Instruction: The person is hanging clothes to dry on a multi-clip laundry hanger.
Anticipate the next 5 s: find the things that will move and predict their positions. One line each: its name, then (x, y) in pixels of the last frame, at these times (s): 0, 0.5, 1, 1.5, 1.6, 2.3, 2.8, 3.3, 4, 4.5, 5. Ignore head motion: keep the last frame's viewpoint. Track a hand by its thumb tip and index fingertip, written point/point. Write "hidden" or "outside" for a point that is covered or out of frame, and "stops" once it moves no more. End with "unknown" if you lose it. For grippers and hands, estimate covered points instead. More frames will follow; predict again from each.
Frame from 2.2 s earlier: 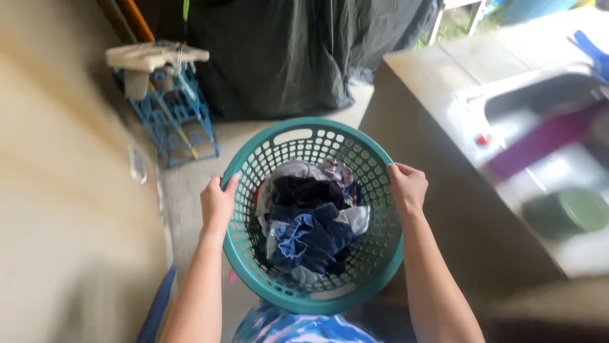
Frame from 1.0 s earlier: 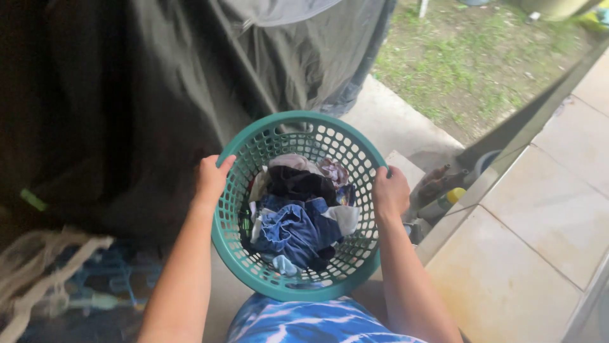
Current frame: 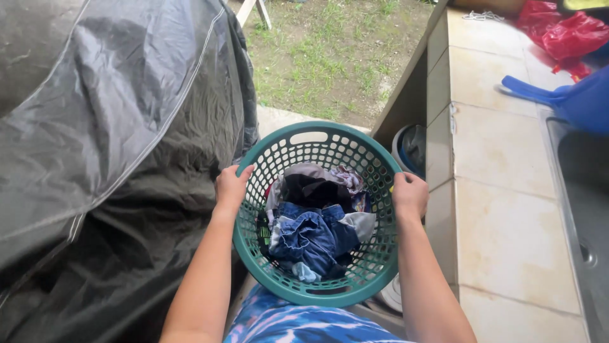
teal plastic laundry basket: (317, 212) (309, 147) (301, 134) (318, 99) (323, 90) (339, 94) (341, 116) (345, 122) stops
small blue denim shorts: (314, 238) (314, 238) (314, 238) (314, 238) (314, 238) (314, 238) (314, 238) (329, 121) (343, 85) (361, 43) outside
left hand: (253, 167)/(245, 169) (257, 103)/(251, 105) (255, 90)/(249, 95) (274, 62)/(269, 67) (280, 54)/(274, 60) (302, 65)/(294, 68) (310, 81)/(302, 82) (313, 85)/(308, 68) (339, 84)/(343, 79) (350, 34)/(361, 25) outside
right hand: (400, 175)/(402, 173) (387, 125)/(391, 128) (379, 115)/(383, 118) (385, 82)/(386, 86) (386, 75)/(389, 79) (387, 80)/(388, 83) (387, 111)/(390, 112) (343, 113)/(345, 111) (355, 90)/(351, 95) (373, 66)/(360, 70) outside

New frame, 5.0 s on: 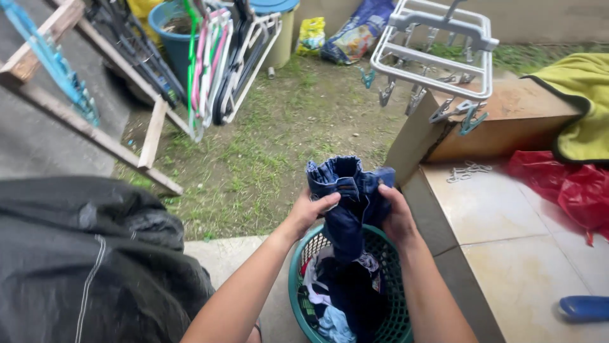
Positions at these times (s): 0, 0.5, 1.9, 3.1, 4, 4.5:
white multi-clip laundry hanger: (436, 48) (436, 48) (347, 50) (255, 71) (260, 69) (310, 62)
small blue denim shorts: (347, 198) (307, 186) (266, 122) (212, 149) (252, 155) (294, 166)
left hand: (336, 198)/(331, 183) (307, 157)/(307, 146) (263, 78)/(262, 72) (179, 113)/(187, 112) (248, 127)/(241, 110) (296, 134)/(298, 123)
right hand: (382, 188)/(370, 184) (341, 175)/(343, 170) (301, 69)/(294, 72) (193, 132)/(191, 137) (284, 73)/(283, 67) (330, 83)/(338, 80)

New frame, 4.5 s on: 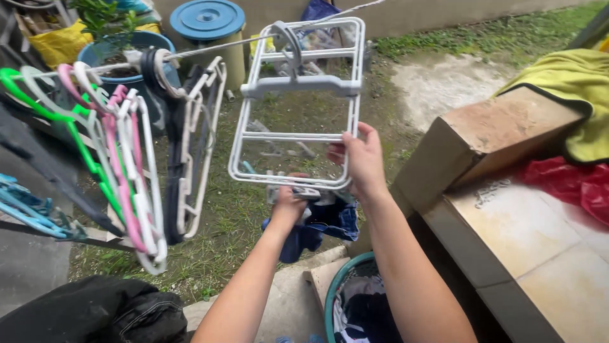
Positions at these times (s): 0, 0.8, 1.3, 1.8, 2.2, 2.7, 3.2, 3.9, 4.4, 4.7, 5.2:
white multi-clip laundry hanger: (300, 100) (304, 116) (282, 115) (287, 116) (285, 118) (285, 118) (285, 118) (285, 118) (285, 118) (285, 118) (265, 107)
small blue denim shorts: (314, 227) (293, 228) (312, 237) (315, 242) (320, 229) (265, 219) stops
black underwear: (366, 314) (366, 314) (366, 314) (366, 314) (366, 314) (366, 314) (385, 307) (401, 309) (379, 204) (351, 205) (329, 212)
left hand: (306, 189)/(306, 176) (292, 196)/(293, 185) (305, 203)/(308, 192) (315, 197)/(316, 188) (287, 211)/(290, 190) (326, 263)/(320, 250) (365, 303)/(365, 299) (404, 286)/(399, 277) (368, 178)/(366, 177) (337, 162)/(337, 163) (325, 185)/(316, 182)
right hand: (347, 134)/(351, 125) (325, 175)/(328, 158) (309, 186)/(309, 177) (327, 192)/(310, 177) (351, 204)/(351, 192) (366, 231)/(362, 218) (400, 318)/(394, 308) (421, 280)/(419, 271) (400, 164)/(399, 165) (329, 137)/(322, 126) (311, 159)/(309, 157)

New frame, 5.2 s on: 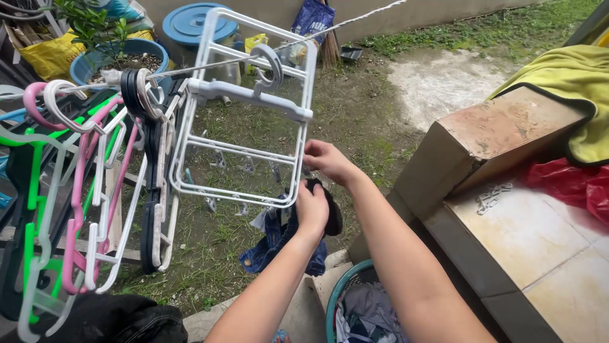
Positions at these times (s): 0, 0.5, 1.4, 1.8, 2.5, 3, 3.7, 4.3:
white multi-clip laundry hanger: (247, 107) (320, 105) (302, 116) (303, 98) stops
black underwear: (324, 212) (304, 230) (273, 254) (295, 191) stops
light grey bra: (366, 305) (366, 305) (366, 305) (366, 305) (366, 305) (359, 293) (390, 254) (332, 196)
left hand: (317, 184)/(308, 181) (291, 199)/(288, 193) (260, 192)/(258, 189) (289, 215)/(282, 211) (367, 314)/(363, 307) (364, 308)/(359, 304) (381, 247)/(377, 239) (336, 171)/(339, 172)
right hand: (301, 158)/(299, 156) (297, 182)/(298, 168) (274, 200)/(274, 176) (331, 216)/(324, 206) (385, 330)/(381, 324) (368, 306)/(374, 301) (393, 243)/(403, 246) (364, 99)/(372, 73)

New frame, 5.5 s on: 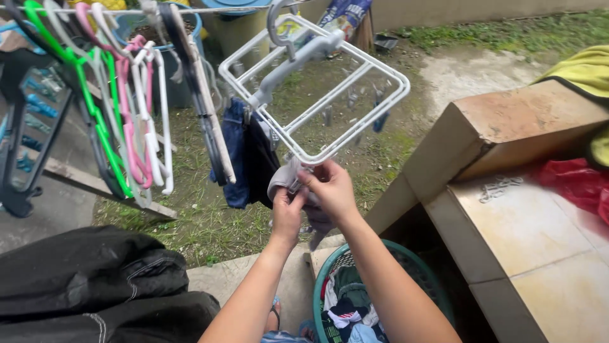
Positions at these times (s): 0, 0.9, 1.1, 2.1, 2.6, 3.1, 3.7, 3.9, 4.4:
white multi-clip laundry hanger: (309, 84) (291, 104) (291, 104) (237, 93) (237, 93) (237, 93) (237, 93) (331, 99) (307, 88)
light grey bra: (297, 191) (205, 168) (296, 208) stops
small green shorts: (352, 284) (352, 284) (352, 284) (352, 284) (377, 273) (379, 271) (396, 226) (371, 175) (360, 234)
left hand: (304, 188)/(305, 175) (206, 183)/(186, 179) (187, 172)/(161, 167) (368, 230)/(375, 227) (369, 286)/(369, 282) (381, 293)/(379, 279) (397, 196)/(393, 190) (395, 182)/(385, 171) (352, 183)/(356, 186)
right hand: (300, 175)/(302, 167) (305, 147)/(305, 126) (296, 152)/(296, 122) (392, 244)/(387, 229) (383, 300)/(384, 287) (387, 281)/(388, 280) (432, 115)/(430, 97) (410, 89)/(408, 72) (354, 165)/(351, 147)

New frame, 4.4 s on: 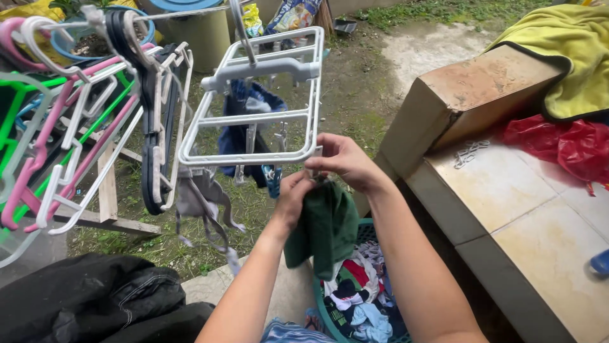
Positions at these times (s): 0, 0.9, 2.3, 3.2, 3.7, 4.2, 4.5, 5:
white multi-clip laundry hanger: (259, 95) (262, 109) hidden (299, 99) stops
small green shorts: (322, 227) (215, 229) (382, 171) stops
blue multicolored patterned shorts: hidden hidden (396, 289) (411, 233) (384, 272) (394, 255) (414, 241) (410, 236)
left hand: (314, 179)/(318, 181) (193, 169)/(192, 162) (355, 285)/(355, 276) (426, 231)/(425, 227) (406, 272)/(395, 237) (355, 249)/(372, 230) (390, 215)/(404, 205) (378, 210)/(398, 193)
right hand: (310, 163)/(306, 146) (197, 193)/(203, 162) (390, 299)/(395, 294) (423, 264)/(418, 253) (424, 223)/(405, 222) (468, 240)/(462, 224) (484, 256)/(471, 234) (444, 235)/(441, 220)

